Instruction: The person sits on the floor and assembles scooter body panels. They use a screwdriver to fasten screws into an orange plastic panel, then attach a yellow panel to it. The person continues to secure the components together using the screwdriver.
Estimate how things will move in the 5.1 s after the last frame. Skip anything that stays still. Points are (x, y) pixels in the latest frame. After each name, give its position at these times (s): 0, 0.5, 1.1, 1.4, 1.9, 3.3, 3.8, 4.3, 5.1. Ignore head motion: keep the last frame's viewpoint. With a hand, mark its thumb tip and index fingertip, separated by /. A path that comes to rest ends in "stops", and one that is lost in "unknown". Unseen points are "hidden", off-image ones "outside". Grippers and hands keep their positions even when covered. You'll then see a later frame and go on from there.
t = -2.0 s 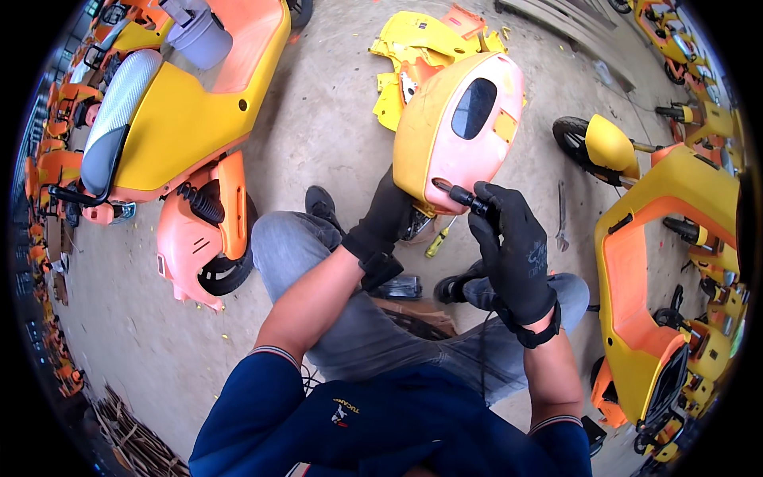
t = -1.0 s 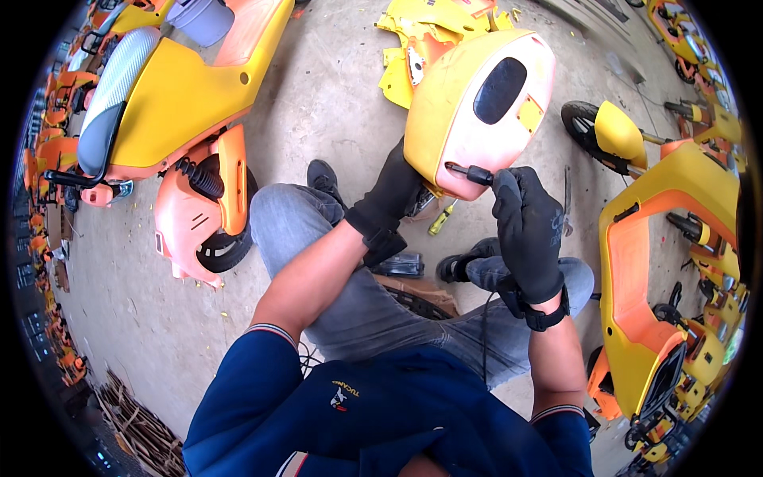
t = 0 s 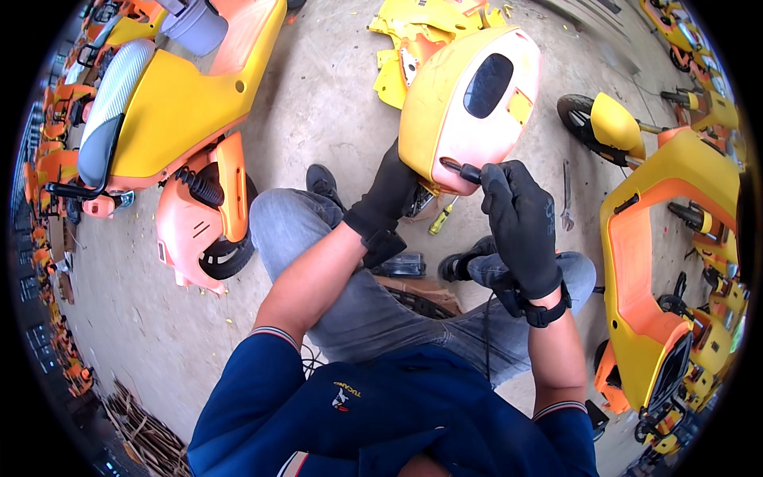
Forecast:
orange and yellow scooter cover: (470, 109) (445, 99) (442, 110) (450, 110) hidden (496, 137) (487, 140) (487, 141) (481, 147)
short black screwdriver: (471, 174) (527, 173) (507, 183) (504, 178) (516, 186) hidden hidden hidden hidden
right hand: (483, 182)/(484, 175) (536, 183)/(528, 178) (513, 189)/(506, 174) (510, 184)/(501, 175) (511, 179)/(500, 178) (510, 178)/(505, 177) (505, 179)/(506, 176) (505, 179)/(503, 179) (499, 186)/(497, 176)

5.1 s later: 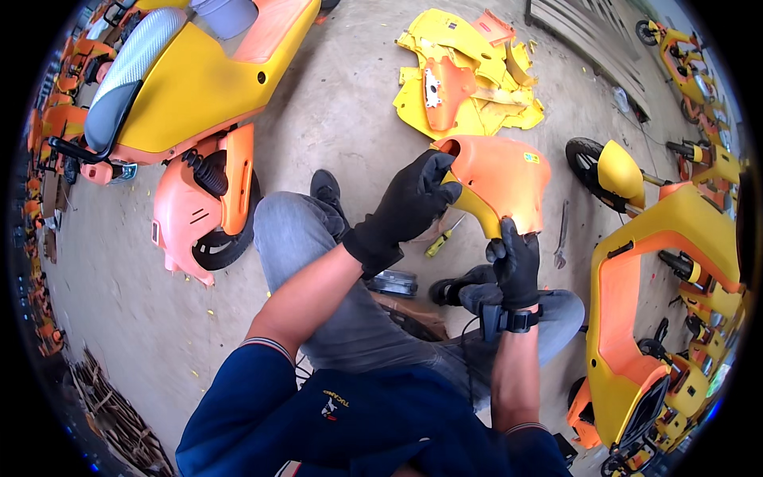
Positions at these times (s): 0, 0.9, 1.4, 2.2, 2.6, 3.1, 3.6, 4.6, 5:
orange and yellow scooter cover: (498, 181) (490, 194) (489, 195) (486, 195) (485, 196) (481, 198) (475, 198) (436, 150) (435, 155)
left hand: (456, 188)/(457, 160) (454, 174)/(464, 161) (451, 162)/(464, 160) (450, 166)/(462, 166) (453, 169)/(464, 168) (453, 169)/(462, 169) (451, 169)/(459, 168) (393, 120)/(396, 109) (392, 128)/(395, 121)
right hand: (508, 221)/(507, 211) (496, 233)/(495, 226) (493, 234)/(493, 225) (496, 233)/(492, 232) (488, 236)/(489, 234) (485, 239)/(484, 235) (485, 236)/(483, 231) (515, 225)/(505, 222) (508, 225)/(510, 224)

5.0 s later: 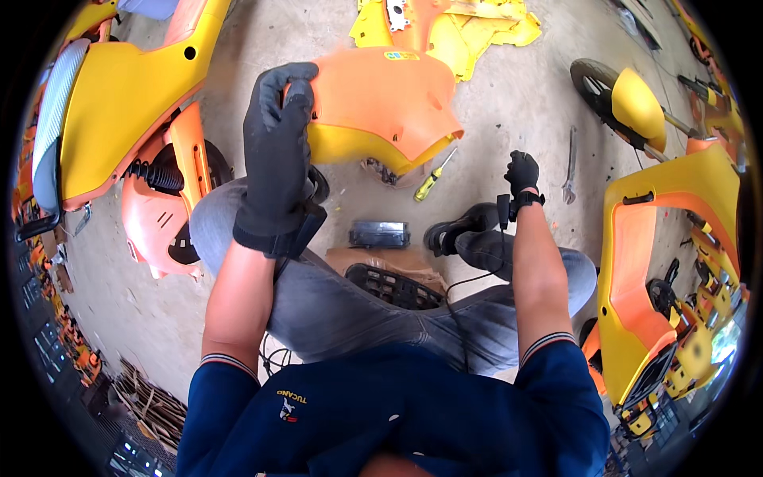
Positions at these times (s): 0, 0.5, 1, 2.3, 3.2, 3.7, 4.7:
orange and yellow scooter cover: (379, 109) (387, 116) (390, 113) (393, 119) (397, 148) (398, 153) (401, 158)
left hand: (308, 87)/(313, 74) (319, 115)/(327, 109) (325, 112)/(334, 108) (350, 102)/(361, 94) (387, 99)/(400, 92) (391, 101)/(405, 96) (401, 108)/(412, 100)
right hand: (507, 157)/(509, 156) (501, 134)/(503, 132) (497, 135)/(501, 133) (474, 139)/(475, 136) (402, 153)/(404, 145) (407, 148)/(404, 142) (407, 145)/(412, 150)

